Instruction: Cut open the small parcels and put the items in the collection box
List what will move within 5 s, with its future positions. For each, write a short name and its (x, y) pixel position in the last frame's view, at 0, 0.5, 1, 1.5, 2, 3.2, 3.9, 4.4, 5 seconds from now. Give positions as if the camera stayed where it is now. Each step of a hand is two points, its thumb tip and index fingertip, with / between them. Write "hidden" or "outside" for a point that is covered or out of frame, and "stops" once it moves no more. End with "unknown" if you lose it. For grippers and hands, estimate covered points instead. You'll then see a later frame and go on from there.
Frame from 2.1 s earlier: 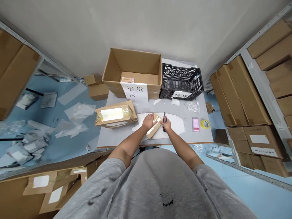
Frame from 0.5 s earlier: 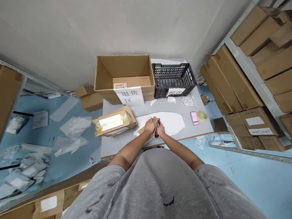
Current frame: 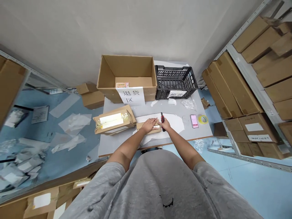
red and black utility knife: (163, 122) (165, 128) (167, 134) (165, 131) (170, 127) (167, 131) (167, 131) hidden hidden
left hand: (158, 128)/(158, 120) (160, 131)/(157, 126) (159, 128)/(158, 126) (159, 128)/(159, 128) (153, 127)/(150, 121) (148, 132)/(139, 122) (144, 124)/(140, 125) (142, 131)/(144, 127) (143, 133)/(140, 125)

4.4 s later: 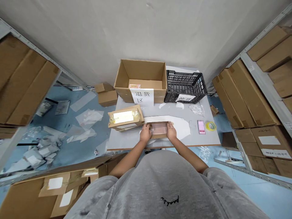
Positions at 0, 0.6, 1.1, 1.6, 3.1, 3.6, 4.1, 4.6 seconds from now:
left hand: (149, 130)/(151, 126) (150, 132)/(147, 124) (151, 134)/(145, 126) (157, 134)/(156, 134) (158, 133)/(159, 129) (157, 130)/(157, 126) (154, 131)/(156, 129) (147, 128)/(149, 126)
right hand: (167, 130)/(166, 123) (169, 128)/(170, 122) (165, 130)/(169, 121) (162, 131)/(162, 127) (162, 131)/(160, 120) (162, 130)/(160, 121) (164, 127)/(163, 127) (167, 125)/(165, 124)

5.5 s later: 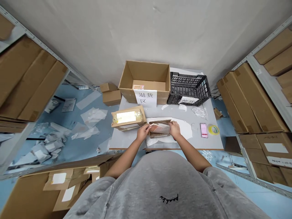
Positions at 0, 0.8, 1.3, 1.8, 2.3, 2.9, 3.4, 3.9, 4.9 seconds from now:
colorful peach product box: (156, 128) (162, 122) (161, 114) (162, 114) (157, 114) (139, 96) (138, 88) (137, 92) (138, 88)
left hand: (150, 127)/(152, 126) (163, 132)/(163, 127) (158, 116)/(156, 116) (159, 115)/(157, 114) (154, 115)/(153, 116) (130, 95)/(130, 90) (135, 85)/(133, 84) (134, 84)/(133, 81) (156, 133)/(153, 132)
right hand: (171, 128)/(168, 124) (163, 120)/(163, 120) (164, 116)/(164, 112) (165, 115)/(165, 113) (162, 114)/(161, 111) (139, 92)/(141, 87) (136, 85)/(138, 84) (138, 85)/(137, 83) (167, 132)/(168, 128)

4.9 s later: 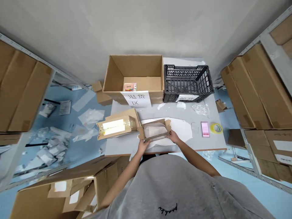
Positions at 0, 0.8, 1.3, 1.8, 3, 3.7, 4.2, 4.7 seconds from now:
small taped cardboard parcel: (155, 130) (249, 107) hidden hidden hidden hidden hidden hidden
red and black utility knife: (173, 136) (173, 136) (173, 136) (173, 136) (158, 127) (156, 126) stops
small parcel with yellow tape and white label: (115, 127) (115, 127) (115, 127) (155, 121) (155, 125) stops
translucent white wrapping sheet: (155, 131) (248, 107) hidden hidden hidden hidden hidden hidden
left hand: (152, 138)/(149, 137) (201, 120)/(202, 108) (101, 133)/(92, 132) (147, 126)/(144, 118) (148, 126)/(146, 123) stops
right hand: (165, 135)/(166, 130) (223, 128)/(236, 126) (137, 126)/(137, 121) (166, 120)/(165, 118) (159, 129)/(158, 127) (155, 128)/(153, 124) (152, 127)/(154, 127) (153, 127)/(156, 126)

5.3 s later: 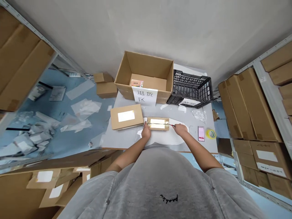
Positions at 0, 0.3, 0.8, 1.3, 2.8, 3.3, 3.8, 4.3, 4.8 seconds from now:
left hand: (149, 124)/(146, 120) (154, 125)/(151, 116) (167, 124)/(167, 119) (167, 124)/(166, 118) (159, 132)/(158, 117) (162, 124)/(160, 117) (165, 124)/(168, 118) stops
right hand: (173, 126)/(175, 128) (170, 126)/(172, 125) (168, 125)/(170, 126) (167, 125)/(169, 126) unknown

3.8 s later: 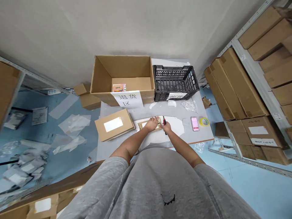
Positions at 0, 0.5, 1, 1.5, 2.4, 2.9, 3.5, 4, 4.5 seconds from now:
red and black utility knife: (165, 123) (164, 124) (164, 124) (163, 127) (163, 129) (163, 128) (164, 121) (164, 120) (168, 129)
left hand: (157, 124)/(158, 116) (157, 122)/(158, 116) (156, 122)/(158, 117) (156, 123)/(158, 116) (158, 123)/(159, 117) (159, 123)/(159, 118) (160, 128)/(159, 119) (162, 131)/(159, 125) (161, 126)/(160, 124)
right hand: (159, 125)/(162, 124) (159, 124)/(162, 124) (159, 125)/(162, 124) (162, 125)/(162, 126) (161, 125)/(161, 127) (162, 125)/(161, 127) (159, 122)/(162, 121) (159, 120)/(162, 120) (166, 127)/(165, 127)

